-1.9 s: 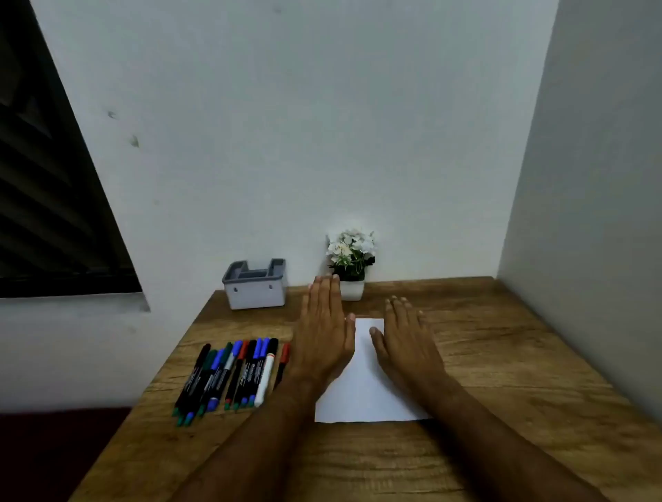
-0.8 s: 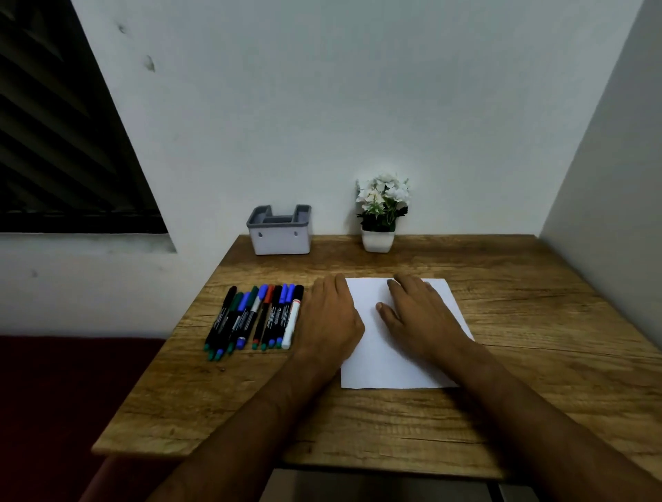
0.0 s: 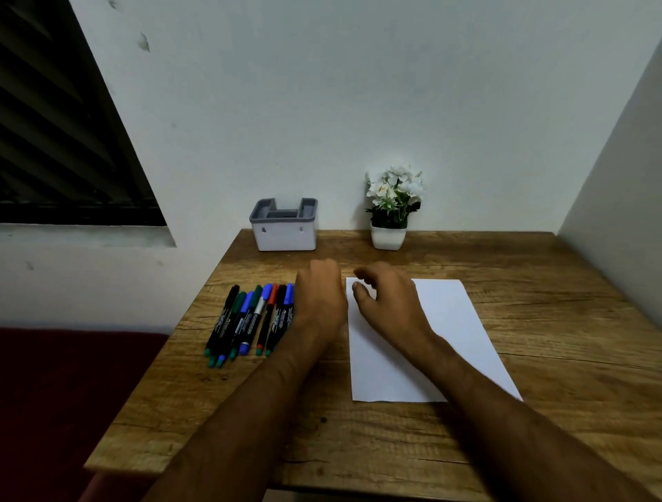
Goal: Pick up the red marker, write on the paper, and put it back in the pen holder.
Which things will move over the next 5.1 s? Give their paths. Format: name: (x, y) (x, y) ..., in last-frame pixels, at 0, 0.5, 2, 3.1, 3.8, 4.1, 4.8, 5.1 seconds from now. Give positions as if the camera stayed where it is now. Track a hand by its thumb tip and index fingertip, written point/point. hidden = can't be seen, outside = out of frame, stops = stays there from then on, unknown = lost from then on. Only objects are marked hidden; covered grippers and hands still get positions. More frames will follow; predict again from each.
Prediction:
white paper sheets: (426, 336) (426, 336) (471, 357) (484, 338) stops
red marker with black barrel: hidden (350, 286) (419, 301) (457, 300) (430, 312) stops
red marker cap: hidden (342, 265) (349, 271) stops
left hand: (332, 283)/(332, 280) (335, 254)/(338, 255) (401, 298)/(412, 288) (397, 311)/(415, 297) stops
right hand: (357, 282)/(355, 271) (341, 270)/(339, 287) (420, 302)/(410, 314) (421, 308)/(414, 307) (397, 326)/(394, 322) (391, 329)/(391, 327) (399, 320)/(396, 325) (401, 319)/(399, 324)

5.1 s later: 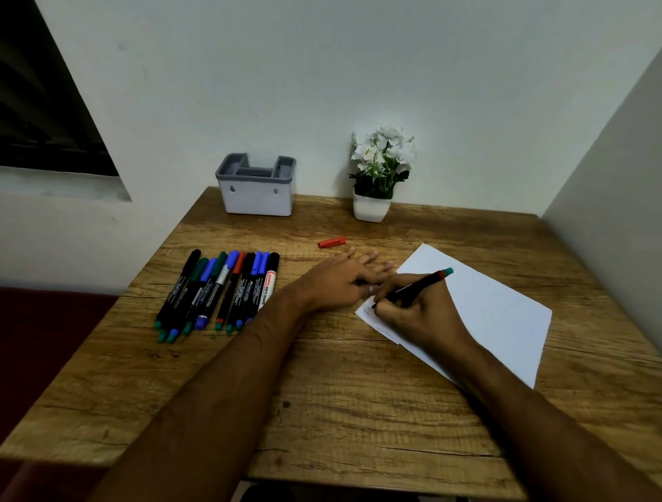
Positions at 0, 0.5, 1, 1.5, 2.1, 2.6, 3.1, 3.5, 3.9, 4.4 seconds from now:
red marker with black barrel: (413, 289) (413, 288) (414, 288) (428, 268) (419, 258) (405, 257) (395, 255) (391, 242) (343, 227) (279, 151)
red marker cap: (331, 242) (331, 242) (331, 242) hidden hidden (350, 232) (363, 239) (358, 226) (310, 203) (270, 113)
left hand: (377, 284)/(395, 271) (377, 285)/(394, 272) (378, 285)/(395, 271) (372, 263)/(381, 241) (339, 241)/(339, 242) (347, 230)/(348, 225) (359, 237)/(359, 231) (357, 235)/(354, 221) (325, 211)/(314, 201) (278, 128)/(261, 106)
right hand: (380, 298)/(377, 304) (380, 297)/(373, 296) (380, 295)/(374, 294) (396, 272)/(388, 277) (391, 254)/(389, 254) (387, 247)/(382, 238) (377, 246)/(381, 243) (373, 235)/(376, 234) (340, 252)/(346, 233) (306, 256)/(312, 244)

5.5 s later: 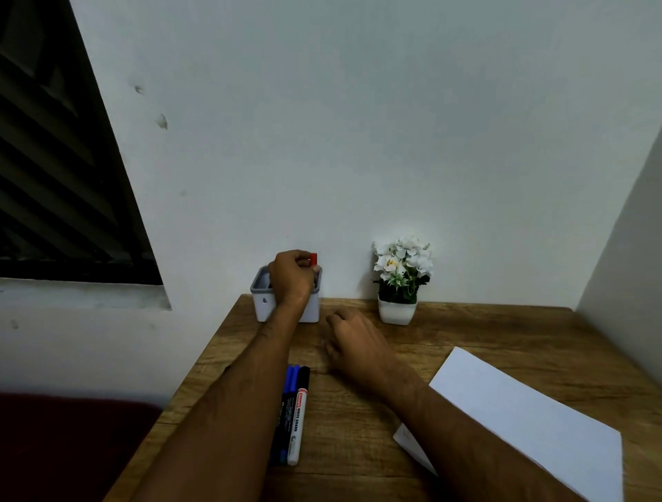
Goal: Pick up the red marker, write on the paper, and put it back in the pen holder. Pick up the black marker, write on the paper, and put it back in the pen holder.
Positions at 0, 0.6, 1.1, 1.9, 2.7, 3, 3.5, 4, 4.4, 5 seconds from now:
black marker with white barrel: (298, 415) (298, 415) (300, 427) (369, 376) (446, 403) (453, 404) (473, 388) (478, 416) (465, 419) (458, 423)
black marker cap: (303, 378) (303, 378) (323, 366) (355, 345) (389, 345) (380, 351) stops
left hand: (318, 267)/(308, 256) (316, 328)/(308, 319) (318, 376)/(310, 353) (354, 337)/(362, 338) (401, 350)/(390, 348) (392, 357)/(374, 343) (400, 404)/(396, 368) (403, 422)/(398, 372) stops
right hand: (321, 338)/(326, 321) (330, 356)/(332, 336) (342, 375)/(344, 355) (357, 355)/(357, 366) (414, 357)/(417, 379) (426, 362)/(423, 347) (434, 380)/(426, 383) (431, 396)/(424, 396) (431, 413)/(424, 411) (429, 417)/(420, 417)

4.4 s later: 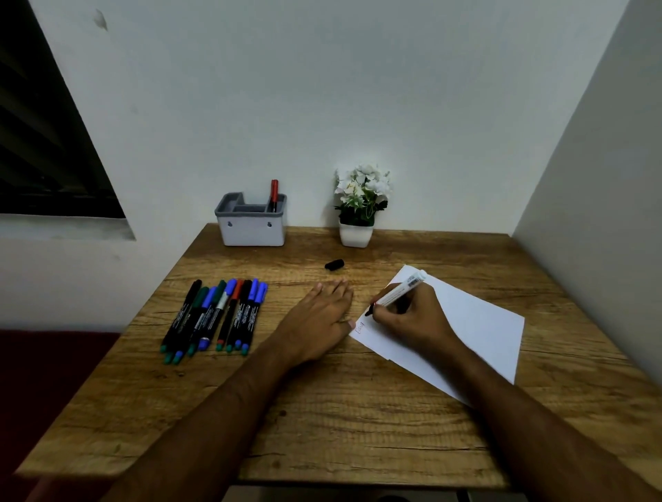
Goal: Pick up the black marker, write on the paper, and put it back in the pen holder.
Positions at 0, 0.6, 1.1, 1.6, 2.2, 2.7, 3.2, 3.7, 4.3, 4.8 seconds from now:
black marker with white barrel: (396, 295) (392, 298) (395, 292) (397, 290) (400, 291) (409, 278) (397, 261) (393, 256) (374, 254) (374, 245)
black marker cap: (334, 265) (334, 265) (334, 265) (334, 265) (334, 265) (334, 265) (338, 262) (340, 257) (343, 250) (345, 240)
left hand: (355, 316)/(354, 280) (354, 316)/(354, 281) (353, 316)/(354, 280) (353, 317)/(354, 281) (354, 317)/(353, 281) (353, 316)/(353, 280) (338, 264)/(335, 270) (335, 261)/(339, 262) (343, 241)/(337, 246) (341, 236)/(337, 234)
right hand: (376, 307)/(371, 306) (375, 311)/(368, 311) (376, 306)/(372, 303) (379, 305)/(374, 303) (379, 304)/(376, 301) (389, 288)/(382, 292) (379, 259)/(371, 262) (374, 253)/(374, 254) (360, 247)/(358, 248) (362, 237)/(361, 248)

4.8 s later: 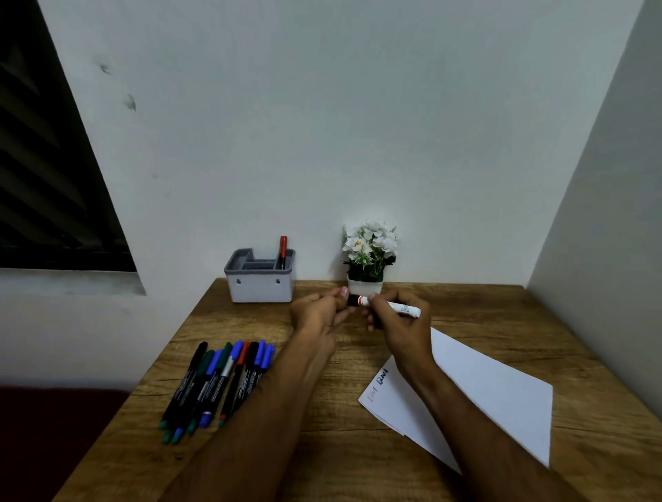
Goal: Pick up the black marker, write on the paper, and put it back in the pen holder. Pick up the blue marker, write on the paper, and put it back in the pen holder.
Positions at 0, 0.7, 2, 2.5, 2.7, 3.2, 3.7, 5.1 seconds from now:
black marker with white barrel: (384, 305) (297, 267) (287, 263) stops
black marker cap: (354, 300) (269, 248) (289, 246) stops
blue marker with black barrel: (262, 376) (262, 376) (262, 376) (262, 376) (258, 392) (280, 380) (351, 350) (441, 325)
blue marker cap: (267, 357) (267, 357) (267, 357) (276, 354) (279, 353) (288, 350) (334, 318) (352, 334)
left hand: (350, 296)/(346, 293) (286, 250)/(273, 246) (282, 333)/(269, 313) (280, 343)/(273, 327) (274, 331)/(274, 318) (294, 325)/(291, 320) (332, 309)/(335, 306) (373, 358)/(385, 349)
right hand: (372, 297)/(370, 309) (319, 319)/(325, 301) (305, 323)/(305, 300) (312, 333)/(314, 308) (311, 333)/(314, 308) (316, 332)/(318, 314) (332, 326)/(335, 328) (414, 325)/(406, 318)

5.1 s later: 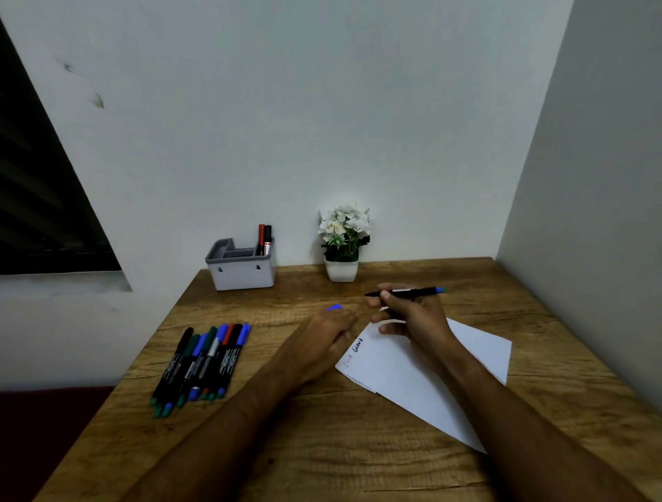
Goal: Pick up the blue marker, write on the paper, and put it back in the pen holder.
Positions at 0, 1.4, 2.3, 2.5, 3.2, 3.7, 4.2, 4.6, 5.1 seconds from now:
blue marker with black barrel: (405, 293) (394, 315) (395, 313) (396, 312) (398, 312) (409, 300) (401, 283) (394, 289) (362, 300)
blue marker cap: (334, 308) (334, 308) (334, 308) (334, 308) (334, 308) (334, 308) (329, 307) (325, 305) (320, 303)
left hand: (347, 328)/(359, 321) (351, 344)/(360, 317) (350, 344)/(359, 316) (351, 344)/(360, 316) (350, 344)/(359, 317) (352, 342)/(357, 316) (342, 309)/(346, 308) (325, 314)/(335, 317) (320, 300)/(317, 295)
right hand: (384, 297)/(377, 291) (372, 336)/(369, 335) (374, 331)/(371, 332) (374, 329)/(372, 330) (376, 328)/(375, 330) (386, 311)/(380, 316) (378, 293)/(374, 293) (371, 301)/(365, 298) (342, 300)/(335, 297)

